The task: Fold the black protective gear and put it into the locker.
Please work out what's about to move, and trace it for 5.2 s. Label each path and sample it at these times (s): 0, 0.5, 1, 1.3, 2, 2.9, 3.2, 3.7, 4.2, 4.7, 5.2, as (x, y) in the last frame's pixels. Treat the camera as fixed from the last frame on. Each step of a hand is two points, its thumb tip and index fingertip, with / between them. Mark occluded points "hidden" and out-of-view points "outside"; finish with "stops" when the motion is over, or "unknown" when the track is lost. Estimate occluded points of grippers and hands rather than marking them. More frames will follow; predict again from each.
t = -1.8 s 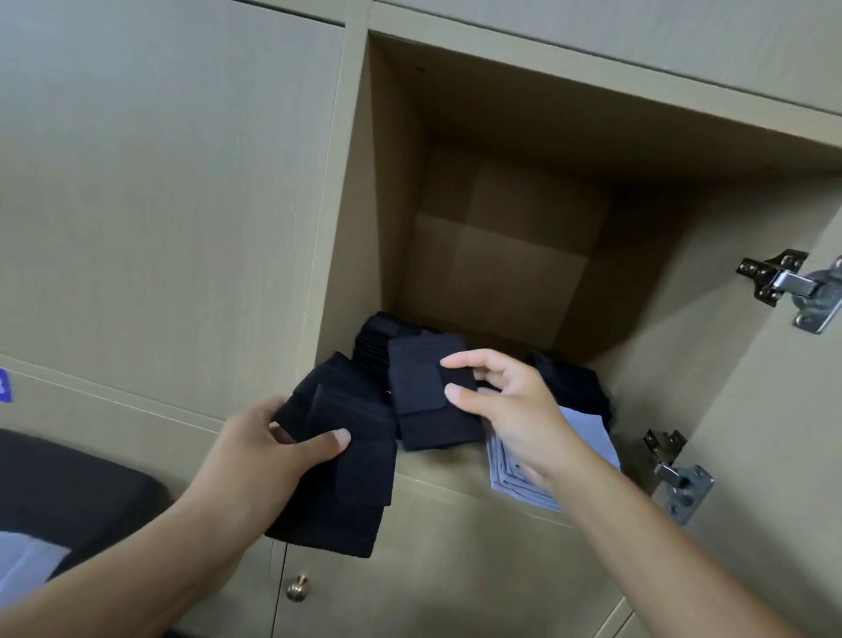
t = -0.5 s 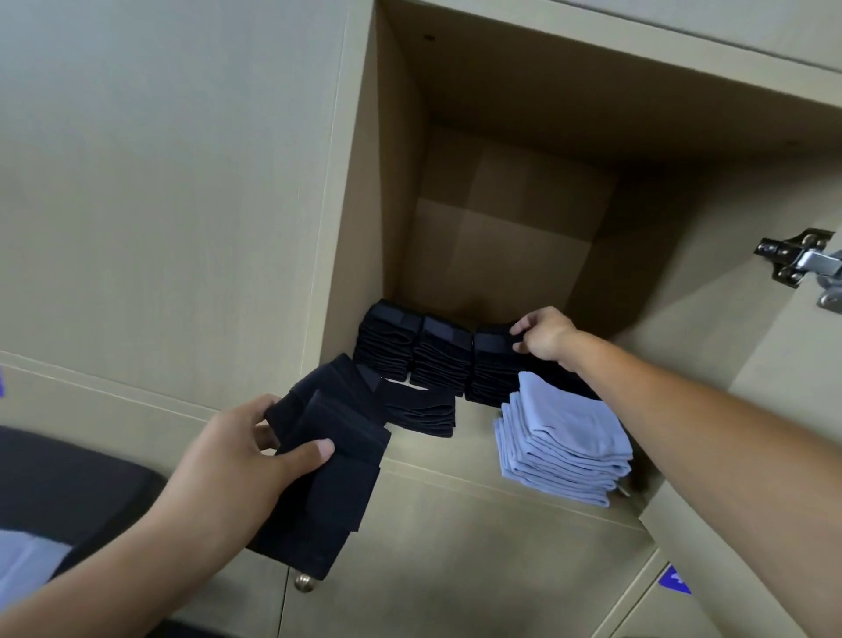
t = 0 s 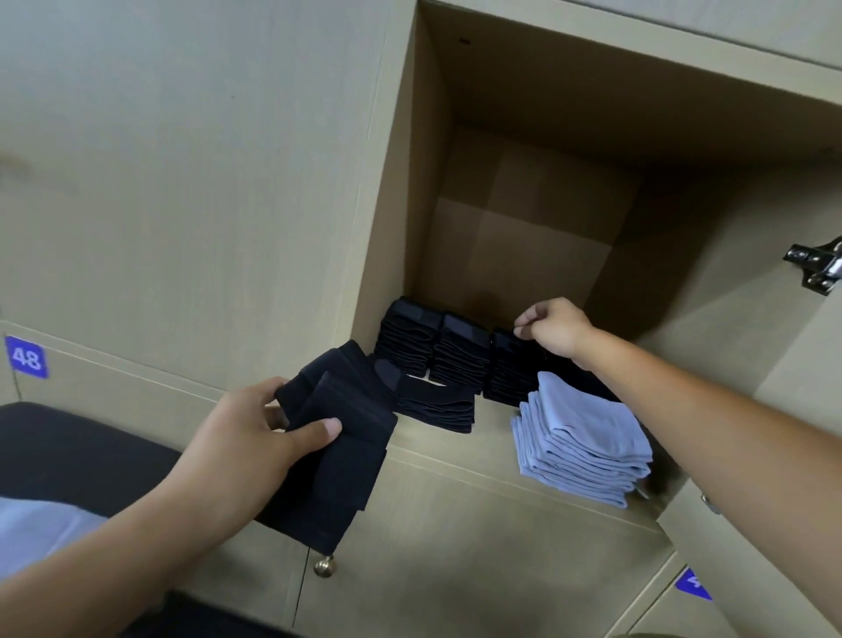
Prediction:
folded black wrist wrap: (331, 395) (354, 410) (383, 405) (378, 396) (352, 419) (430, 346) (433, 308) (422, 300) (416, 310) stops
folded black wrist wrap: (329, 470) (333, 489) (330, 521) (325, 487) (288, 500) (310, 467) (317, 470) (319, 466) (309, 460) (304, 451) (304, 432)
left hand: (341, 423)/(333, 413) (351, 431)/(347, 418) (354, 467)/(323, 494) (319, 430)/(319, 461) (324, 426)/(316, 430) (331, 418)/(314, 424) (337, 423)/(323, 428) (336, 418)/(326, 421) (328, 413)/(320, 414) (319, 400)/(316, 405) (313, 387)/(306, 394)
right hand: (520, 332)/(518, 328) (387, 393)/(378, 404) (411, 397)/(403, 402) (407, 397)/(395, 387) (382, 407)/(380, 397) (451, 349)/(444, 328) (457, 317)/(447, 294) (433, 304)/(429, 288) (429, 298)/(440, 306) (416, 320)/(411, 323) (351, 417)/(366, 381)

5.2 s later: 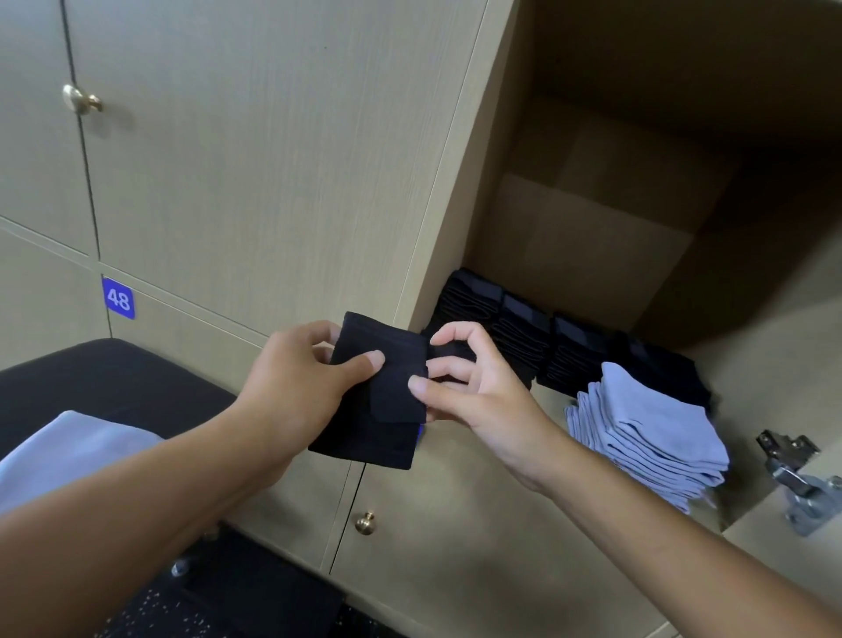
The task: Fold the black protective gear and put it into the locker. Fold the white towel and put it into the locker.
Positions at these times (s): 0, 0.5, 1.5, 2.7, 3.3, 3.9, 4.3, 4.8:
folded black wrist wrap: (372, 391) (434, 376) (537, 301) (531, 310) stops
white towel: (72, 458) (72, 458) (72, 458) (72, 458) (72, 458) (72, 458) outside outside
narrow black strap: hidden hidden hidden hidden hidden (163, 526) (159, 528) (202, 440)
left hand: (380, 348)/(373, 355) (375, 366)/(368, 373) (390, 408)/(381, 421) (388, 406)/(375, 422) (338, 387)/(320, 395) (64, 434)/(38, 429) (53, 470)/(21, 482) (23, 396)/(1, 408)
right hand: (414, 383)/(431, 349) (464, 371)/(455, 356) (555, 304)/(558, 292) (515, 296)/(516, 297) (395, 406)/(388, 401) (201, 492)/(223, 451) (157, 511)/(160, 497) (209, 450)/(226, 422)

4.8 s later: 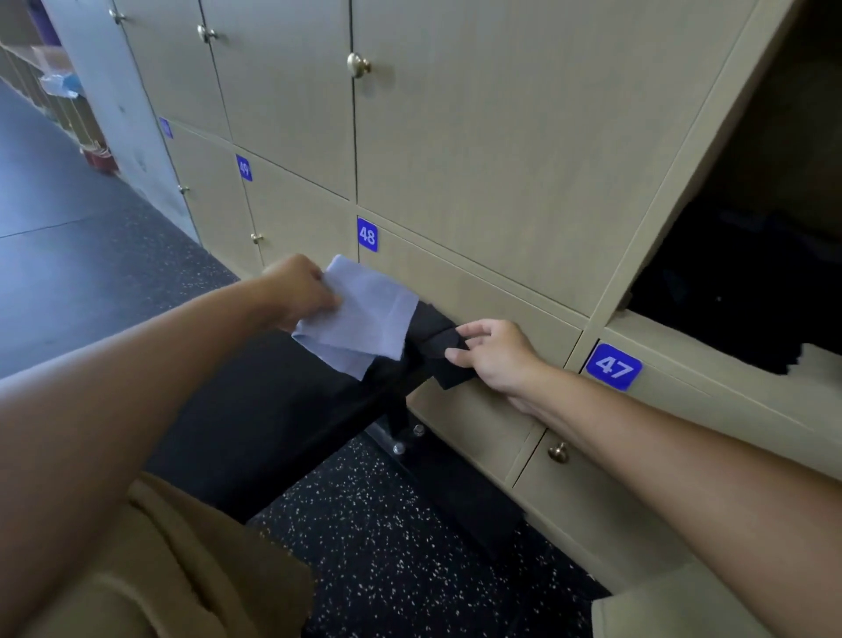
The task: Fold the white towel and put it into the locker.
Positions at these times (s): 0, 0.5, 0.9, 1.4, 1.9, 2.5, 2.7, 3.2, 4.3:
white towel: (358, 316) (396, 302) (483, 340) (585, 376) (612, 384) (589, 375) (591, 368) (584, 361) (698, 293)
narrow black strap: (441, 346) (525, 324) (588, 316) (608, 343) (626, 345) (749, 286) (742, 268) (705, 298) (756, 297)
left hand: (332, 298)/(321, 305) (382, 277)/(365, 277) (443, 295)/(443, 278) (577, 291)/(528, 315) (609, 298)/(589, 333) (588, 291)/(556, 334) (589, 293)/(558, 335) (580, 297)/(555, 336) (635, 287)/(601, 265)
right hand: (443, 356)/(453, 337) (540, 341)/(538, 319) (633, 335)/(616, 315) (656, 364)/(646, 329) (608, 391)/(632, 339) (738, 327)/(753, 290) (734, 300)/(745, 267) (688, 327)/(700, 303) (671, 320)/(628, 325)

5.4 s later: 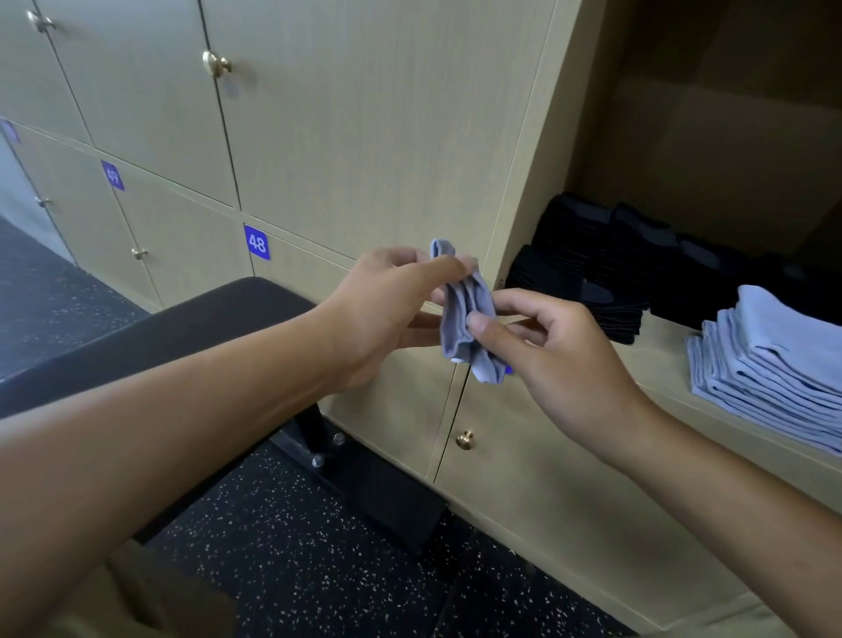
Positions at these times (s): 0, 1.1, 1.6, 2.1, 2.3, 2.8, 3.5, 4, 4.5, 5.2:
white towel: (466, 313) (514, 327) (623, 273) (732, 274) (785, 279) outside (836, 328) outside outside hidden
left hand: (468, 263)/(458, 291) (524, 284)/(487, 305) (559, 253)/(552, 259) (608, 248)/(604, 215) (656, 260)/(683, 252) (793, 292)/(780, 256) (783, 313)/(760, 294) (707, 327)/(706, 310) (526, 353)/(519, 342) (282, 388)/(276, 367)
right hand: (473, 312)/(455, 313) (546, 270)/(509, 304) (633, 255)/(668, 237) (760, 277)/(780, 268) (808, 271)/(784, 243) outside outside (827, 303)/(800, 295) (567, 334)/(563, 326) (328, 371)/(334, 361)

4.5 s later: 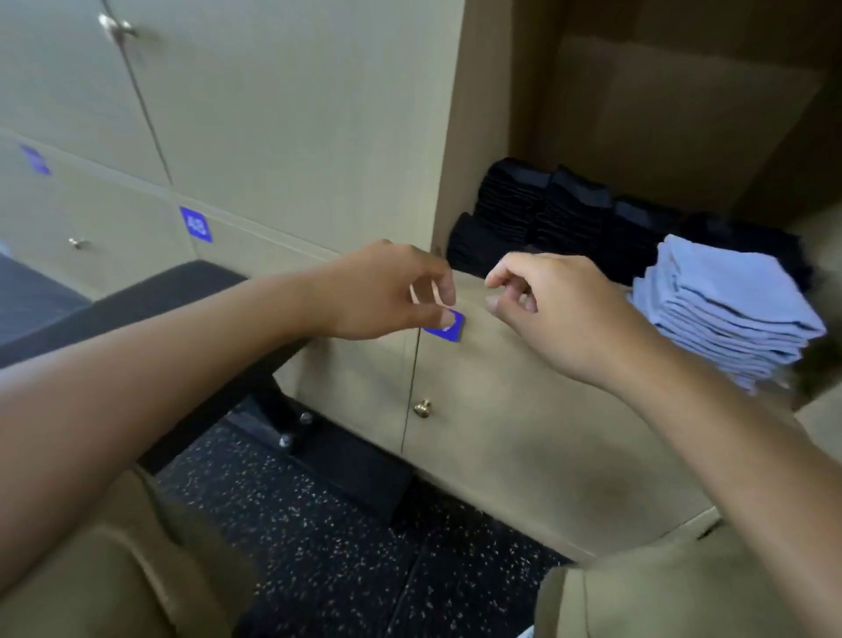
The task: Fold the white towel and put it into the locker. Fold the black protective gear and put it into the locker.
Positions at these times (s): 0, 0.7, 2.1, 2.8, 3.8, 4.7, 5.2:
long black knee sleeve: hidden hidden outside hidden (87, 368) (128, 386) (128, 386)
folded black wrist wrap: hidden hidden hidden hidden outside (200, 249) (357, 247)
folded black wrist wrap: hidden hidden hidden hidden outside (183, 290) (309, 298)
left hand: (451, 317)/(447, 307) (197, 366)/(195, 346) unknown
right hand: (490, 296)/(487, 289) (247, 346)/(256, 336) unknown

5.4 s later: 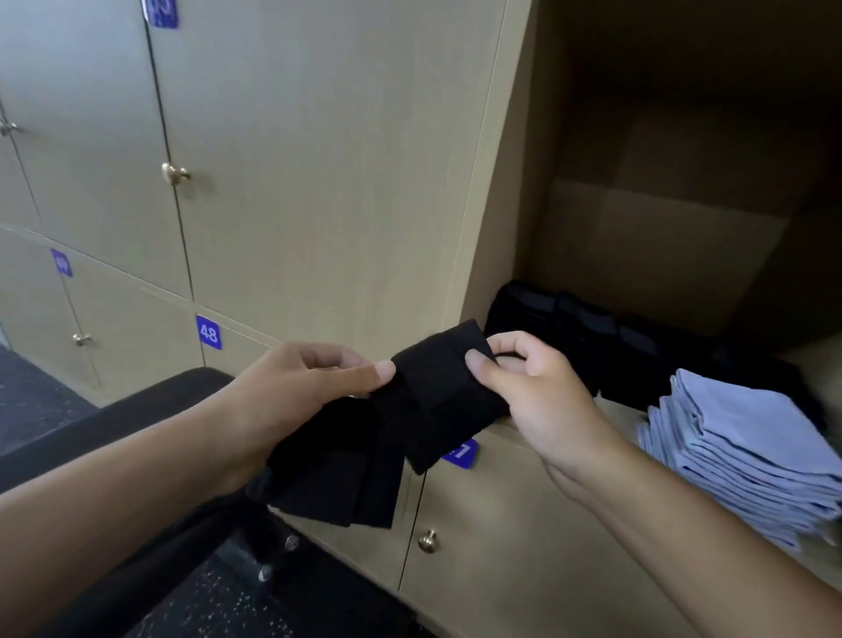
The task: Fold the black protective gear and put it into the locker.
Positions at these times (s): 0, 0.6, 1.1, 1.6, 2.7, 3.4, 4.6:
folded black wrist wrap: (445, 392) (448, 392) (541, 317) (539, 274) (529, 291) stops
folded black wrist wrap: (335, 467) (366, 474) (415, 443) (406, 435) (391, 419) (418, 447) (603, 303)
left hand: (400, 366)/(381, 401) (426, 373)/(407, 407) (439, 340)/(421, 378) (423, 348)/(398, 375) (398, 333)/(386, 359) (425, 352)/(423, 378) (450, 383)/(442, 401)
right hand: (470, 354)/(469, 354) (486, 404)/(491, 385) (574, 313)/(561, 292) (561, 277)/(556, 257) (526, 282)/(532, 285) (435, 418)/(434, 401) (632, 309)/(625, 288)

